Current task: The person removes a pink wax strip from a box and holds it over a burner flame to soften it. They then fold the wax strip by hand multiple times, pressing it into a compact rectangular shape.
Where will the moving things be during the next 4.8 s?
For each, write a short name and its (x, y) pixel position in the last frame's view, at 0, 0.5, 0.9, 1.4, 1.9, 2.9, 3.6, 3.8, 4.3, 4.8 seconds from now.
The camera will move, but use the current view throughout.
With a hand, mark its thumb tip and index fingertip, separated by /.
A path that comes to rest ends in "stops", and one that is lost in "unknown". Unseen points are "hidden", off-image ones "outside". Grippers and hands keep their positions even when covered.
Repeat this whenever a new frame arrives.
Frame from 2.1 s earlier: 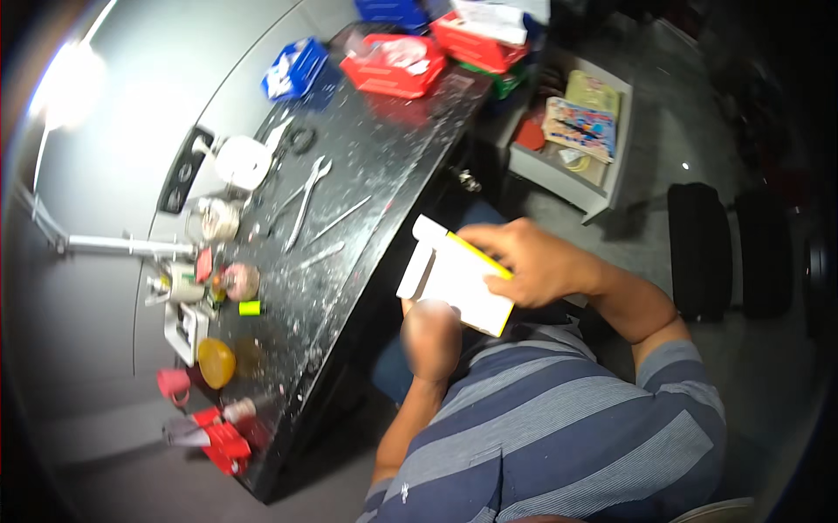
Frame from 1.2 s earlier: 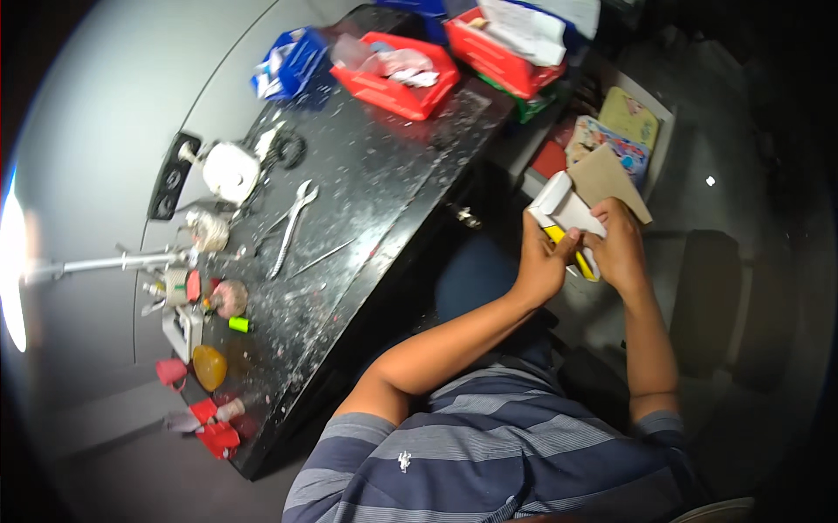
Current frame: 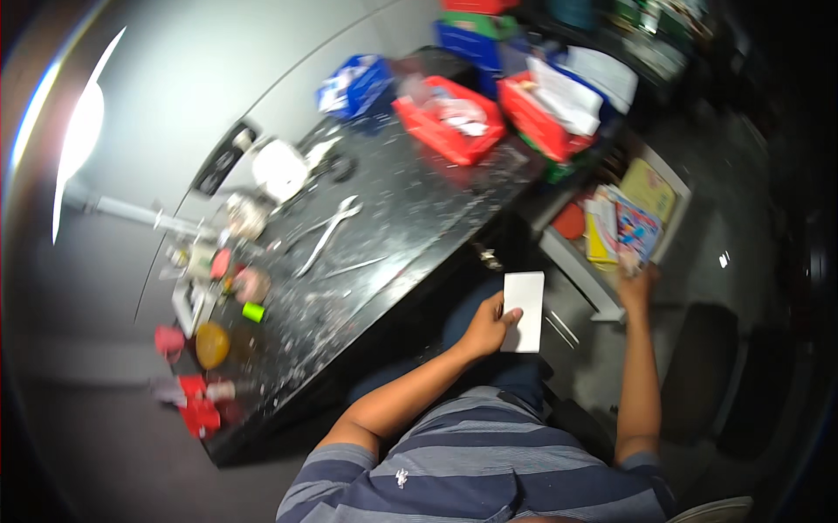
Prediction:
grey drawer: (618, 225) (612, 212) (533, 257) hidden hidden hidden hidden hidden hidden hidden
pink wax sheet: hidden hidden hidden hidden hidden hidden hidden (443, 215) (421, 212) (407, 231)
white paper sheet: (522, 311) (382, 353) (356, 322) (359, 227) (368, 234) (398, 195) (418, 168) (427, 157) (383, 166) (383, 166)
white paper sheet: hidden hidden hidden hidden hidden hidden (439, 213) (453, 203) (430, 175) (417, 188)
neon yellow lighter: (254, 312) (254, 312) (254, 312) (254, 312) (280, 321) (288, 316) stops
left hand: (521, 312)/(525, 300) (385, 349)/(387, 331) (364, 314)/(357, 294) (216, 292)/(216, 290) (224, 280)/(242, 275) (224, 290)/(248, 292) (223, 290)/(246, 293) (221, 292)/(242, 294) (220, 295)/(240, 296) (250, 339)/(247, 333)
right hand: (614, 264)/(637, 255) (622, 235)/(621, 250) (425, 299)/(418, 267) (351, 238)/(355, 208) (305, 313)/(304, 300) (409, 214)/(415, 194) (434, 217)/(450, 195) (445, 200)/(456, 189) (417, 241)/(445, 208) (408, 243)/(413, 228)

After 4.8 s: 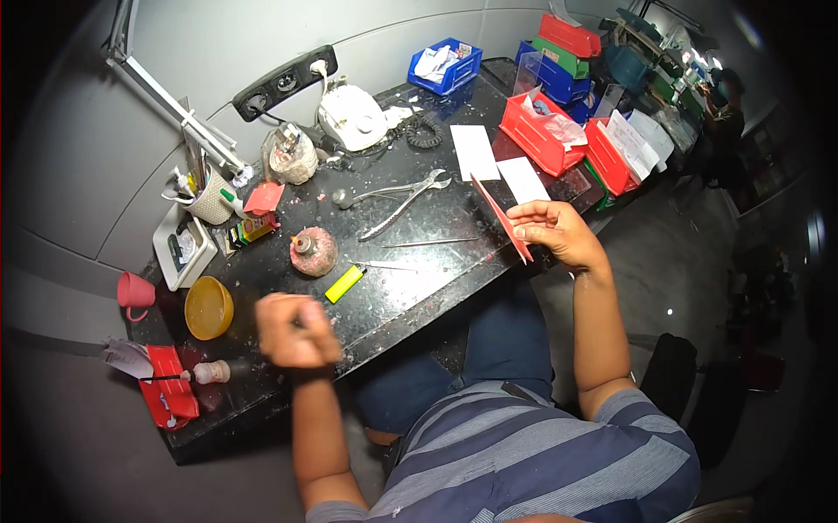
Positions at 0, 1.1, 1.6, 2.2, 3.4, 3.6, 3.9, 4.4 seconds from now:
pink wax sheet: (501, 218) (539, 192) (542, 192) (502, 194) (451, 190) stops
pink wax sheet: hidden (482, 203) (486, 195) (473, 170) stops
flat metal wax knife: (394, 267) (394, 267) (394, 267) (394, 267) (394, 267) (394, 267) (409, 259) (393, 221)
metal air blow gun with hose: hidden (542, 260) (542, 260) (542, 260) (542, 260) (542, 260) (552, 258) (611, 288)
left hand: (311, 303)/(305, 295) (463, 168)/(457, 160) (483, 174)/(470, 179) (457, 194)/(441, 188) (302, 329)/(297, 324) (354, 308)/(349, 304) (404, 259)/(396, 257) (483, 258)/(482, 250)
right hand: (515, 229)/(510, 217) (552, 208)/(541, 186) (560, 212)/(530, 177) (520, 237)/(522, 176) (523, 272)/(549, 279) (518, 272)/(542, 254) (534, 252)/(539, 259) (615, 282)/(602, 273)

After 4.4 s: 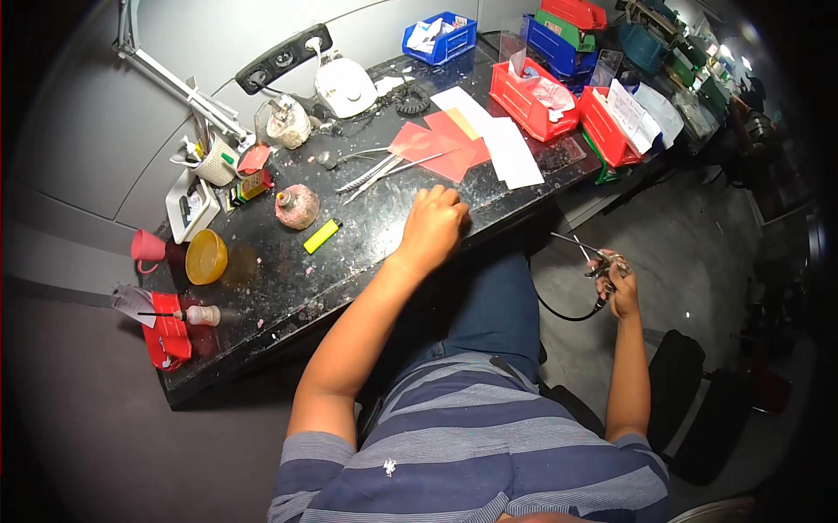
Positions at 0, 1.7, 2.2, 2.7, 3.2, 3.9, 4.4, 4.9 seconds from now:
pink wax sheet: (431, 150) (431, 150) (431, 150) (431, 150) (431, 150) (431, 150) (437, 138) (333, 160)
white paper sheet: (512, 153) (512, 153) (512, 153) (512, 153) (512, 153) (503, 144) (471, 155) (471, 155)
metal air blow gun with hose: (602, 264) (350, 272) (446, 232) (495, 225) (582, 240) (531, 227) hidden hidden
left hand: (462, 221)/(461, 212) (273, 327)/(271, 325) (278, 323)/(278, 319) (316, 295)/(312, 285) (472, 305)/(480, 290) (268, 275)/(276, 275) (223, 233)/(235, 246) (229, 245)/(235, 268)
right hand: (611, 261)/(599, 250) (369, 286)/(371, 283) (442, 248)/(457, 251) (472, 245)/(483, 248) (570, 249)/(572, 251) (503, 188)/(521, 187) (456, 167)/(468, 127) (373, 173)/(359, 142)

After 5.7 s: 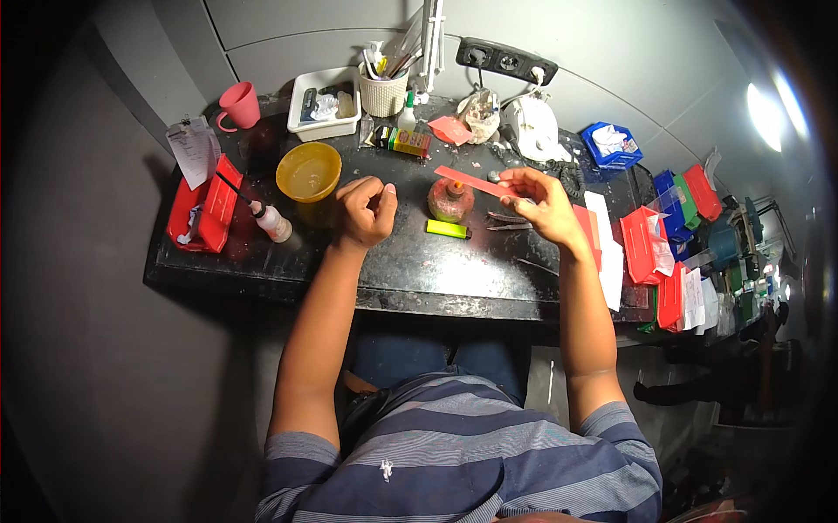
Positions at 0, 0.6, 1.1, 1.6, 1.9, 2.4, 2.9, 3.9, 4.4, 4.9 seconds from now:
pink wax sheet: (477, 183) (494, 191) (462, 179) (453, 176) (459, 177) (466, 179) (458, 176) (476, 184) (483, 187) (485, 185)
right hand: (503, 202)/(502, 179) (526, 207)/(520, 188) (499, 192)/(492, 177) (484, 187)/(481, 172) (498, 192)/(489, 174) (503, 194)/(497, 177) (492, 190)/(488, 172) (508, 194)/(502, 179) (520, 205)/(513, 182) (516, 197)/(510, 183)

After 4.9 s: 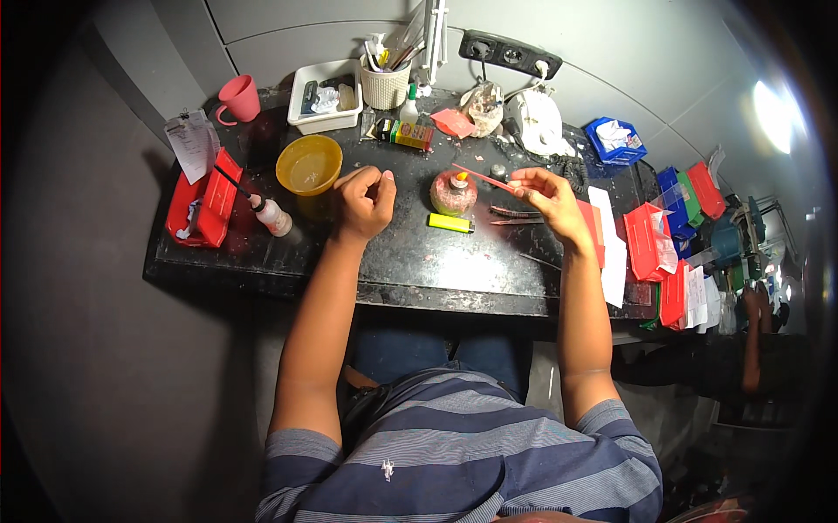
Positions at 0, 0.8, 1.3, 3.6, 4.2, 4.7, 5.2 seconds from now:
pink wax sheet: (488, 179) (495, 183) (497, 185) (495, 183) (460, 171) (455, 166) (470, 197)
right hand: (520, 191)/(513, 177) (527, 195)/(520, 181) (528, 197)/(521, 183) (532, 197)/(523, 180) (495, 182)/(488, 167) (486, 179)/(484, 163) (511, 187)/(492, 203)

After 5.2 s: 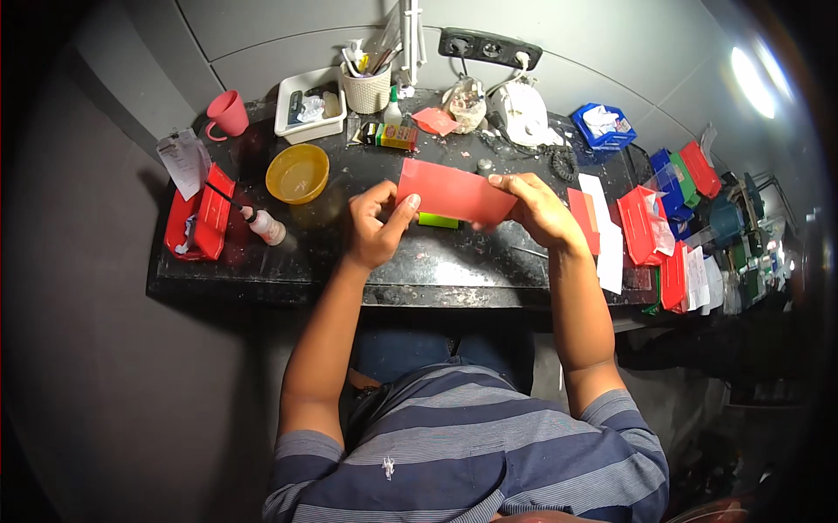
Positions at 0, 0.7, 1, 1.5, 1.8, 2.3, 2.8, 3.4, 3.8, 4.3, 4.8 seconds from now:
pink wax sheet: (456, 194) (455, 211) (449, 178) (450, 163) (447, 166) (420, 159) (433, 157) (414, 159) (415, 147) (398, 156) (433, 168)
left hand: (418, 198)/(413, 205) (414, 210)/(413, 223) (410, 165)/(410, 169) (416, 147)/(415, 145) (409, 149)/(409, 149) (384, 153)/(387, 160) (398, 146)/(397, 152) (375, 150)/(375, 157) (380, 140)/(380, 148) (361, 146)/(363, 155) (365, 184)/(382, 174)
right hand: (496, 180)/(479, 198) (476, 250)/(488, 191) (471, 207)/(481, 160) (474, 182)/(478, 154) (482, 166)/(483, 158) (456, 142)/(458, 145) (466, 143)/(467, 146) (445, 141)/(451, 144) (446, 134)/(450, 135) (443, 142)/(442, 145) (494, 175)/(495, 163)

